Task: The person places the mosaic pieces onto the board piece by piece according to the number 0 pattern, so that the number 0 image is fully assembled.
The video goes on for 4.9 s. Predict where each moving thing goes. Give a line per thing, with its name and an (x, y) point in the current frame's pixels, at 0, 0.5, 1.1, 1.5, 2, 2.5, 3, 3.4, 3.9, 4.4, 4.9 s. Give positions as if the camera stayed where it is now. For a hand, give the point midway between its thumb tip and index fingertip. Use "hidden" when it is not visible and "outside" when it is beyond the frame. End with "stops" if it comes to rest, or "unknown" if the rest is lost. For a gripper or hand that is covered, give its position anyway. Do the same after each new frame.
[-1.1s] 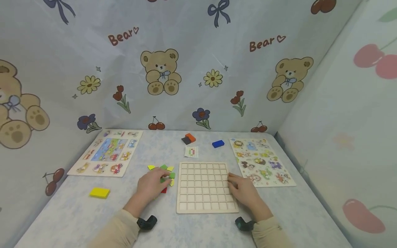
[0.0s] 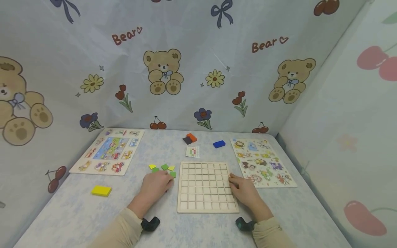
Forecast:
yellow quarter-circle tile: hidden (187, 172) (200, 170) stops
red square tile: (161, 174) (161, 174) (161, 174) (161, 174) (161, 174) (161, 174) (161, 174) (161, 174) (161, 174) (163, 173) (193, 172)
left hand: (173, 183) (189, 172) (202, 169) (202, 170) (203, 170) (202, 171) (197, 171) (162, 167) (163, 173) (165, 173) (196, 173)

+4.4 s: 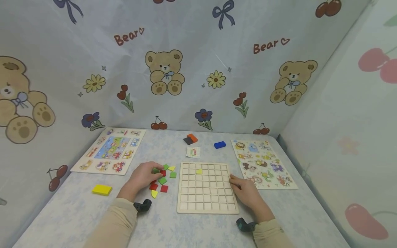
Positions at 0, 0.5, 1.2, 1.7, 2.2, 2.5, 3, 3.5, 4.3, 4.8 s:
red square tile: (163, 173) (194, 173) (206, 172) stops
yellow quarter-circle tile: (172, 168) (172, 168) (172, 168) (172, 168) (172, 168) (172, 168) (172, 168) (172, 167) (175, 166) (205, 168)
left hand: (166, 173) (196, 174) (208, 174) (209, 175) (178, 158) (174, 167) (176, 168) (176, 168) (179, 166) (208, 169)

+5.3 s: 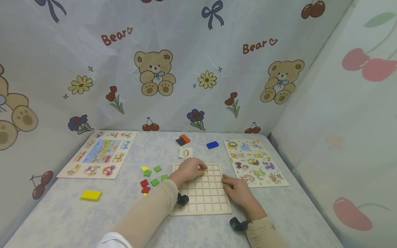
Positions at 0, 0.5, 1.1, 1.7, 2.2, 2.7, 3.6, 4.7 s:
green square tile: (158, 169) (158, 169) (158, 169) (158, 168) (172, 169) (190, 180) stops
left hand: (208, 172) (209, 174) (205, 171) (161, 167) (174, 170) (193, 182) (191, 182) (166, 177)

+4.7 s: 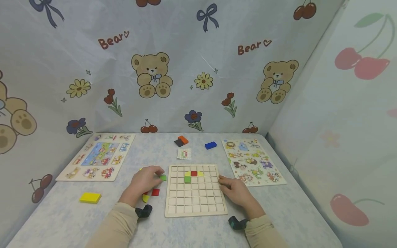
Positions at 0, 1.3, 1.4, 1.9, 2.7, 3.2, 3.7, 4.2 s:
green square tile: (163, 178) (188, 187) stops
green square tile: (146, 175) (146, 175) (146, 175) (146, 175) (147, 173) (163, 177) (188, 191) (189, 192)
left hand: (164, 178) (189, 190) (189, 190) (189, 189) (148, 177) (164, 178) (188, 194) (190, 198)

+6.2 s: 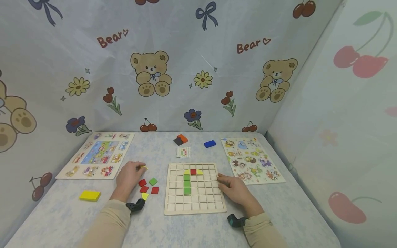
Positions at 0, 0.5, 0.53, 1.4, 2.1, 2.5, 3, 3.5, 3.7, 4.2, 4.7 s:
yellow quarter-circle tile: (143, 167) (159, 169) (161, 169) (187, 200) stops
green square tile: (153, 181) (153, 181) (153, 181) (153, 181) (153, 181) (153, 181) (153, 181) (153, 181) (153, 181) (157, 180) (196, 197)
left hand: (147, 168) (163, 168) (165, 169) (187, 201) (189, 202) (190, 201) (157, 173) (148, 184) (150, 181) (162, 182) (198, 199)

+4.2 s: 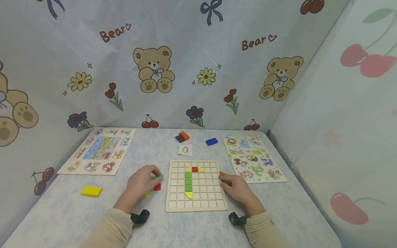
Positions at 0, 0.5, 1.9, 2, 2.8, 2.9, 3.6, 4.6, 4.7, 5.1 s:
green square tile: (159, 177) (198, 195) stops
red square tile: (158, 187) (158, 187) (158, 187) (158, 187) (181, 180) (187, 178) (204, 177) stops
left hand: (163, 179) (200, 197) (163, 183) (161, 186) (183, 182) (189, 181) (207, 181) (208, 178) (206, 175) (160, 170)

